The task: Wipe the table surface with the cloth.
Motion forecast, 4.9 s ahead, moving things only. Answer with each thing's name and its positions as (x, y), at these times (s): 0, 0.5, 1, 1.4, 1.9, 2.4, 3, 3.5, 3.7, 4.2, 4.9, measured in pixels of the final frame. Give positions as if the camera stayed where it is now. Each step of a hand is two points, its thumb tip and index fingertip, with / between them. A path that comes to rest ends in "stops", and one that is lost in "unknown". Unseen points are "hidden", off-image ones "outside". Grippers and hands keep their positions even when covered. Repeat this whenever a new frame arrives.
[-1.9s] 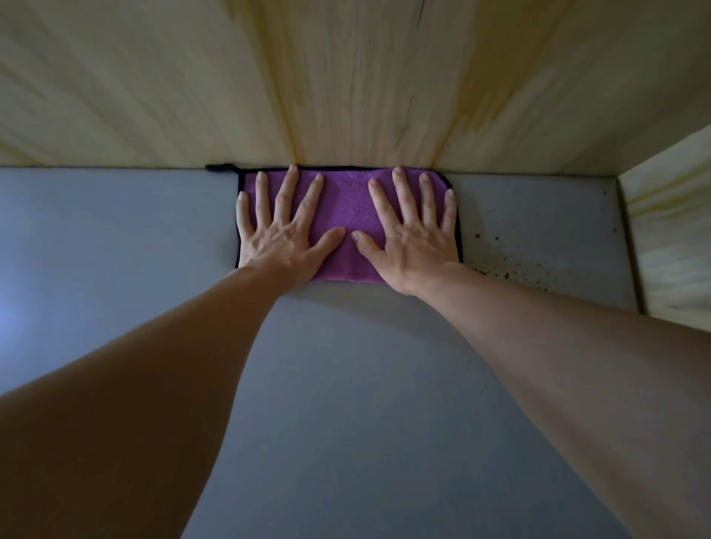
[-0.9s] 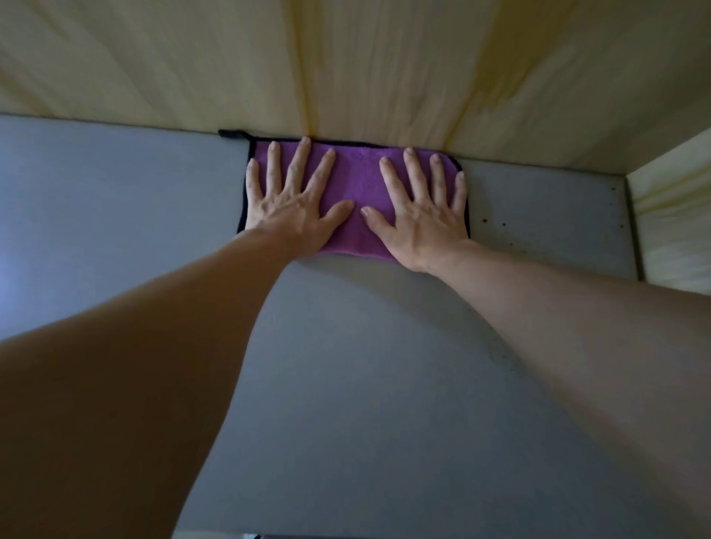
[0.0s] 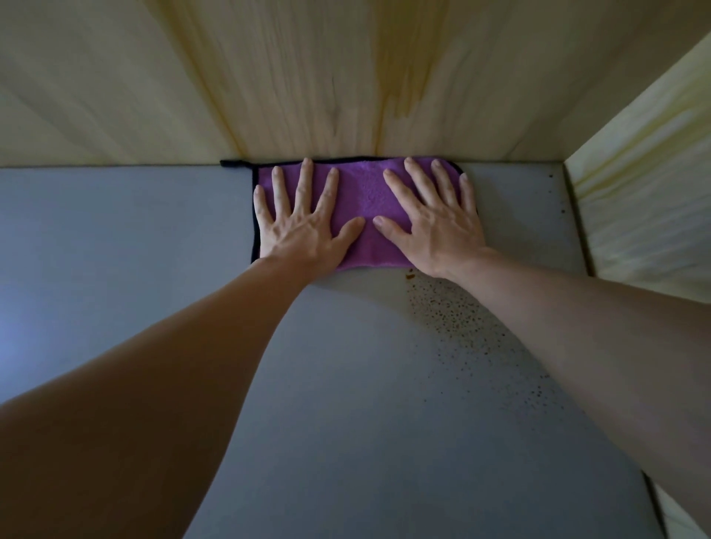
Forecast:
purple cloth with black trim: (364, 214) (382, 246) (398, 334) (413, 419) (444, 474) (500, 448) (493, 296) (482, 208) (483, 210) (483, 210) (488, 257)
left hand: (360, 217)/(331, 167) (376, 253)/(349, 198) (390, 345)/(361, 283) (407, 433)/(373, 361) (438, 493)/(399, 416) (495, 458)/(460, 383) (497, 302)/(466, 240) (496, 210)/(467, 160) (494, 211)/(466, 162) (494, 217)/(467, 166) (490, 267)/(467, 210)
right hand: (379, 215)/(390, 167) (397, 253)/(412, 201) (416, 348)/(431, 289) (434, 432)/(448, 363) (470, 487)/(480, 413) (524, 459)/(540, 391) (516, 297)/(531, 243) (502, 201)/(526, 159) (503, 202)/(527, 161) (504, 203)/(526, 163) (507, 261)/(532, 216)

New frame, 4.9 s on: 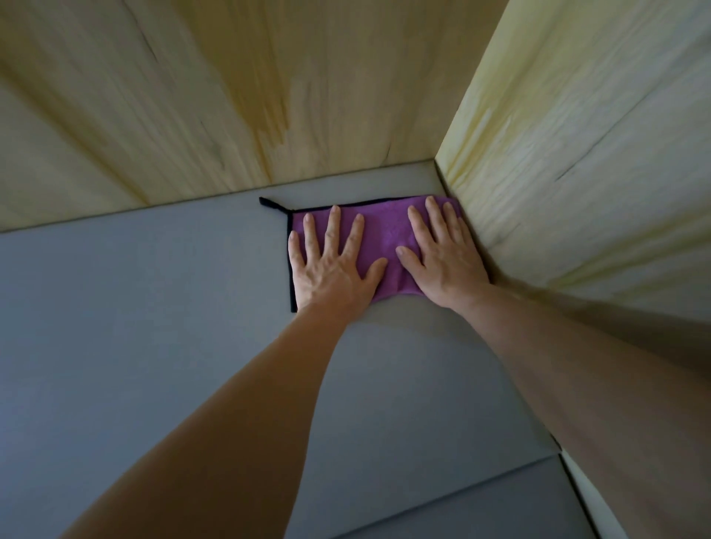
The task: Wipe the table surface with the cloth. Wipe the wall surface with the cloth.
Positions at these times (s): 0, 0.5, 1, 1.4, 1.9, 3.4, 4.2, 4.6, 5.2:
purple cloth with black trim: (383, 249) (386, 303) (379, 379) (368, 393) (371, 370) (546, 93) hidden hidden hidden
left hand: (383, 258)/(356, 212) (383, 315)/(357, 264) (370, 401)/(344, 342) (361, 414)/(341, 348) (357, 377)/(357, 310) outside unknown
right hand: (399, 250)/(415, 208) (403, 304)/(421, 259) (396, 382)/(415, 327) (389, 399)/(412, 340) (389, 379)/(420, 329) (700, 118)/(673, 169) unknown

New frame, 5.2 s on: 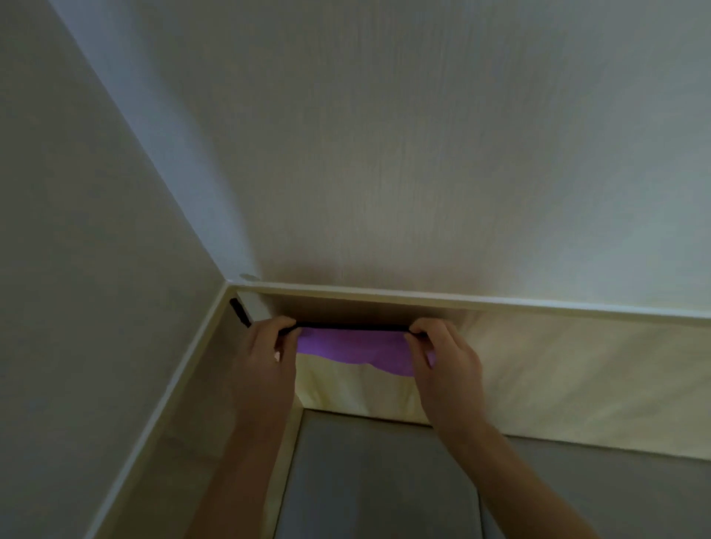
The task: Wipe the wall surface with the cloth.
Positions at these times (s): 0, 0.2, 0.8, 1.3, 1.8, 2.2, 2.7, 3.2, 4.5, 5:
purple cloth with black trim: (353, 346) (354, 340) (360, 330) (353, 324) (348, 348) (347, 369) (350, 394) (358, 403) (413, 358) (438, 327)
left hand: (291, 335)/(291, 322) (294, 314)/(290, 306) (328, 311)/(308, 290) (343, 315)/(313, 288) (338, 338)/(313, 316) (338, 358)/(317, 340) (344, 389)/(326, 374) (348, 400)/(325, 386) (413, 354)/(379, 327) (441, 319)/(400, 287)
right hand: (412, 341)/(412, 333) (409, 323)/(408, 318) (395, 314)/(398, 305) (365, 321)/(374, 296) (360, 347)/(368, 327) (360, 370)/(358, 357) (362, 396)/(360, 386) (378, 403)/(366, 397) (423, 364)/(432, 344) (453, 336)/(467, 307)

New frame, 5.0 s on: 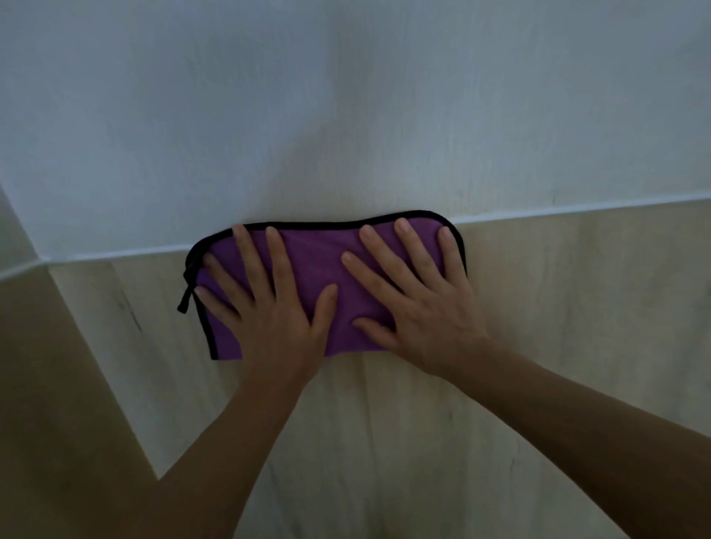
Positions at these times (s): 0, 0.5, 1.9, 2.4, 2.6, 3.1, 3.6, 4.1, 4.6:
purple cloth with black trim: (328, 287) (365, 324) (386, 524) (369, 526) (343, 521) (305, 434) (270, 320) (265, 312) (249, 325)
left hand: (330, 276)/(265, 227) (371, 316)/(309, 272) (394, 525)/(353, 482) (376, 532)/(339, 482) (351, 527)/(308, 474) (315, 444)/(258, 388) (239, 308)/(210, 263) (208, 287)/(197, 274) (188, 322)/(183, 306)
right hand: (355, 306)/(353, 244) (390, 345)/(393, 289) (416, 532)/(410, 503) (402, 527)/(387, 504) (376, 525)/(362, 499) (339, 450)/(330, 408) (310, 337)/(299, 280) (332, 272)/(312, 251) (318, 287)/(307, 285)

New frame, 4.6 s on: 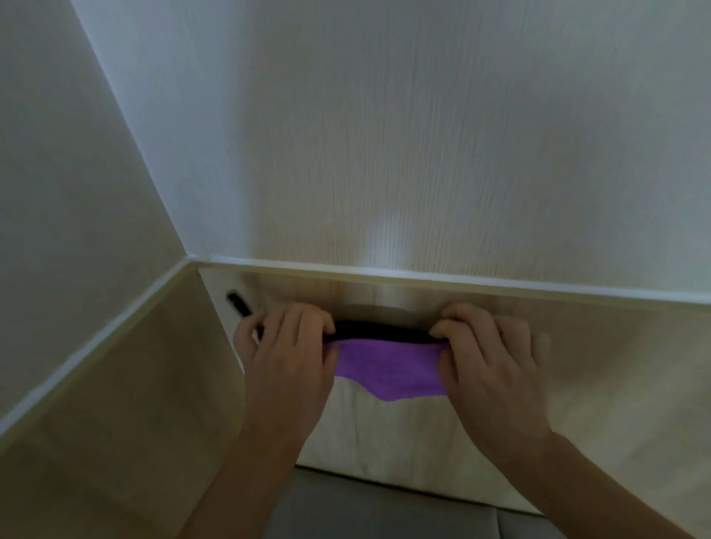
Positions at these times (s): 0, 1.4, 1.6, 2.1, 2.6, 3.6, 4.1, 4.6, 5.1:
purple cloth with black trim: (387, 360) (171, 495) (143, 508) outside outside (37, 537) outside outside outside
left hand: (324, 339)/(325, 331) outside outside outside outside outside outside outside outside
right hand: (456, 334)/(444, 329) (234, 373)/(212, 370) (210, 397)/(206, 378) (138, 424)/(145, 400) (93, 431)/(119, 387) (69, 461)/(38, 411) (62, 510)/(50, 424) outside/(162, 531) outside

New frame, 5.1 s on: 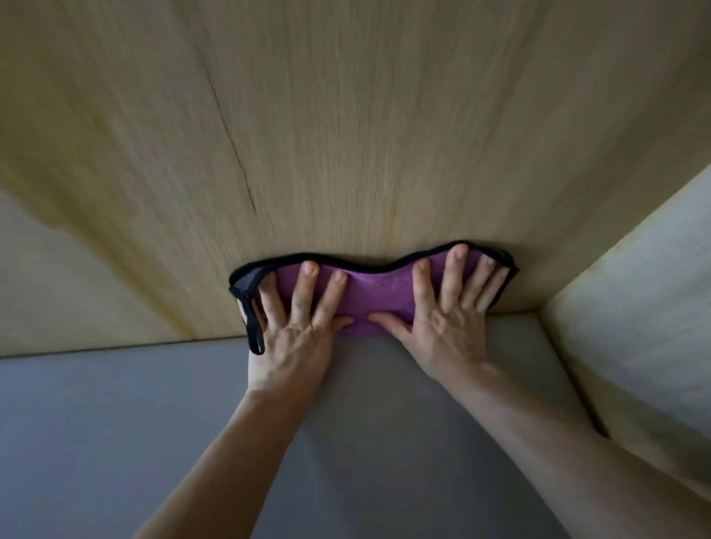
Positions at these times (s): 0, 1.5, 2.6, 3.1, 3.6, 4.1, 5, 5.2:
purple cloth with black trim: (373, 296) hidden (120, 247) (190, 314) (43, 211) hidden hidden hidden

